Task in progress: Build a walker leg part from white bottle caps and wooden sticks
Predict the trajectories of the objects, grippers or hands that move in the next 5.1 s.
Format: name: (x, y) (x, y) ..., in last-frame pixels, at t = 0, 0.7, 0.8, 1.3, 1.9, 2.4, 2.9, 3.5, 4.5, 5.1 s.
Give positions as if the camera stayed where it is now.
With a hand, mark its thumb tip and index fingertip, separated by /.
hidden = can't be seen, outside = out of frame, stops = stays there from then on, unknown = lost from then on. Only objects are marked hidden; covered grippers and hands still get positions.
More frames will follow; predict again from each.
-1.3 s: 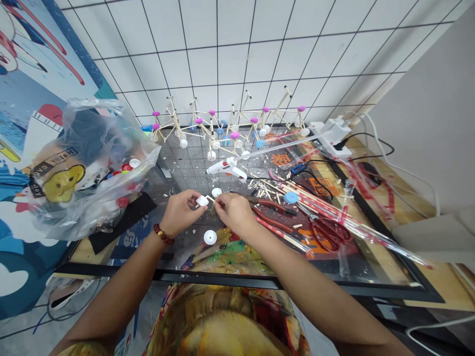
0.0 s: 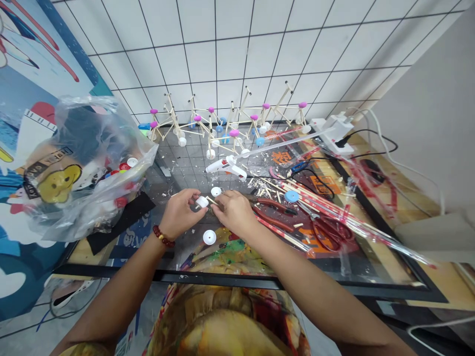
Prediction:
short wooden stick: (179, 193) (179, 193) (179, 193) (182, 183) (205, 203) (199, 199) (229, 179) (208, 202) (206, 201) (210, 200)
left hand: (204, 208)/(201, 196) (170, 183)/(165, 187) (174, 188)/(172, 187) (175, 187)/(180, 187) (208, 206)/(208, 199) (192, 193)/(193, 194) (166, 176)/(168, 175) (202, 206)/(200, 191) (199, 201)/(200, 199) (202, 199)/(201, 199)
right hand: (213, 205)/(216, 205) (227, 192)/(223, 193) (229, 190)/(224, 191) (225, 192)/(223, 192) (211, 206)/(210, 204) (213, 203)/(212, 197) (233, 184)/(231, 188) (213, 206)/(213, 207) (210, 206)/(214, 207) (211, 204)/(212, 200)

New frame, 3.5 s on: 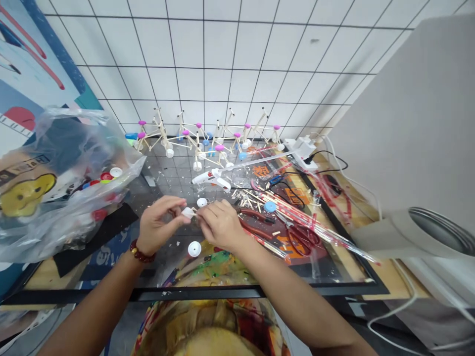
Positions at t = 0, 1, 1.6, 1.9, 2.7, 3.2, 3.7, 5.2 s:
short wooden stick: (194, 213) (193, 212) (196, 211) (193, 213) (193, 216) (192, 215) (196, 208) (201, 222)
left hand: (189, 217)/(188, 202) (186, 212)/(188, 210) (189, 210)/(188, 210) (186, 210)/(187, 215) (188, 219)/(192, 220) (181, 211)/(189, 222) (178, 211)/(186, 213) (181, 207)/(184, 208)
right hand: (200, 217)/(199, 217) (196, 217)/(201, 218) (198, 215)/(198, 211) (197, 215)/(199, 212) (197, 217)/(204, 217) (197, 216)/(200, 216) (205, 208)/(203, 208) (229, 198)/(229, 196)

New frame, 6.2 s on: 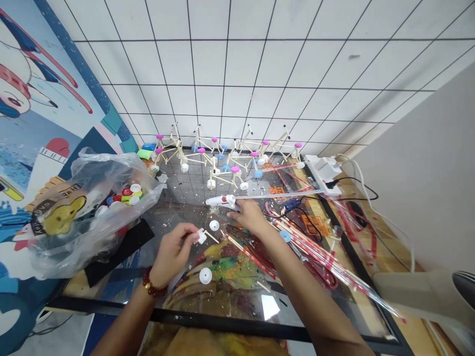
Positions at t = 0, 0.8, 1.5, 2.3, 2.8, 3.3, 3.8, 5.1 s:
white hot glue gun: (224, 201) (232, 196) (243, 225) (245, 227) (246, 229) (247, 230) (233, 206) (224, 200)
short wooden stick: (199, 232) (181, 221) (208, 232) (208, 232) (208, 234) (208, 233) (194, 228) (208, 235)
left hand: (195, 234)/(198, 234) (187, 224)/(183, 221) (211, 233)/(211, 234) (213, 232)/(212, 234) (212, 233)/(210, 235) (212, 234)/(211, 236) (197, 232)/(195, 232) (210, 237)/(211, 237)
right hand: (229, 213)/(231, 208) (230, 206)/(230, 203) (242, 233)/(240, 228) (245, 236)/(243, 236) (246, 237)/(245, 237) (246, 238)/(246, 237) (234, 211)/(233, 208) (209, 241)/(207, 239)

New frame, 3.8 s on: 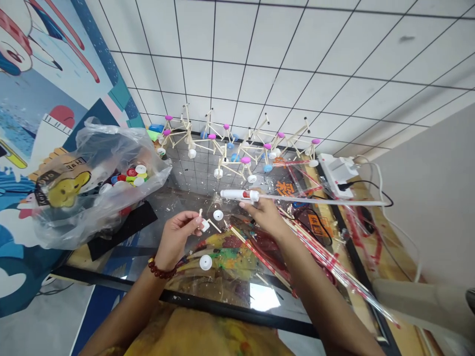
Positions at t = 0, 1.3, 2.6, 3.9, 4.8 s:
white hot glue gun: (241, 197) (231, 190) stops
short wooden stick: (200, 215) (215, 223) (222, 231) stops
left hand: (203, 219)/(200, 219) (217, 225)/(217, 226) (174, 262)/(182, 242) (141, 225)/(142, 239) (137, 239)/(153, 228)
right hand: (241, 202)/(239, 199) (215, 229)/(212, 227) (230, 237)/(226, 235) stops

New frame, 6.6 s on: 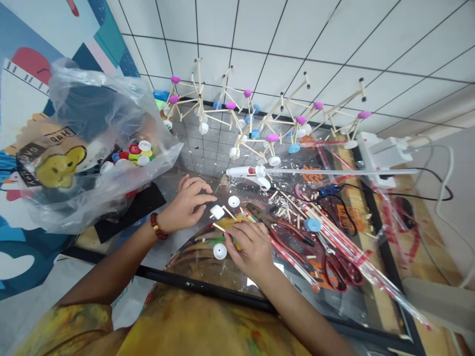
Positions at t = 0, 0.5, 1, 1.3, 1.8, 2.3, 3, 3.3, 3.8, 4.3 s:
left hand: (202, 207)/(218, 202) (206, 212)/(221, 206) (210, 210)/(219, 205) (209, 209)/(221, 203) (210, 214)/(221, 210) (212, 216)/(220, 209) stops

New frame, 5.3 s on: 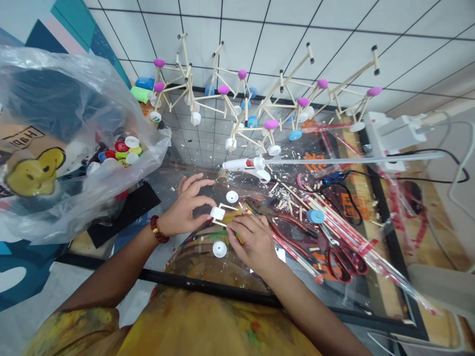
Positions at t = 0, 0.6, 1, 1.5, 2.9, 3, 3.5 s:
left hand: (210, 214)/(214, 209) (205, 212)/(215, 204) (192, 200)/(191, 202) (239, 241)/(251, 204) (317, 276)/(303, 212) (296, 271)/(306, 227) (277, 282)/(316, 305)
right hand: (231, 229)/(228, 228) (230, 229)/(228, 226) (240, 230)/(239, 227) (269, 243)/(265, 226) (314, 297)/(310, 276) (305, 279)/(313, 285) (302, 295)/(295, 298)

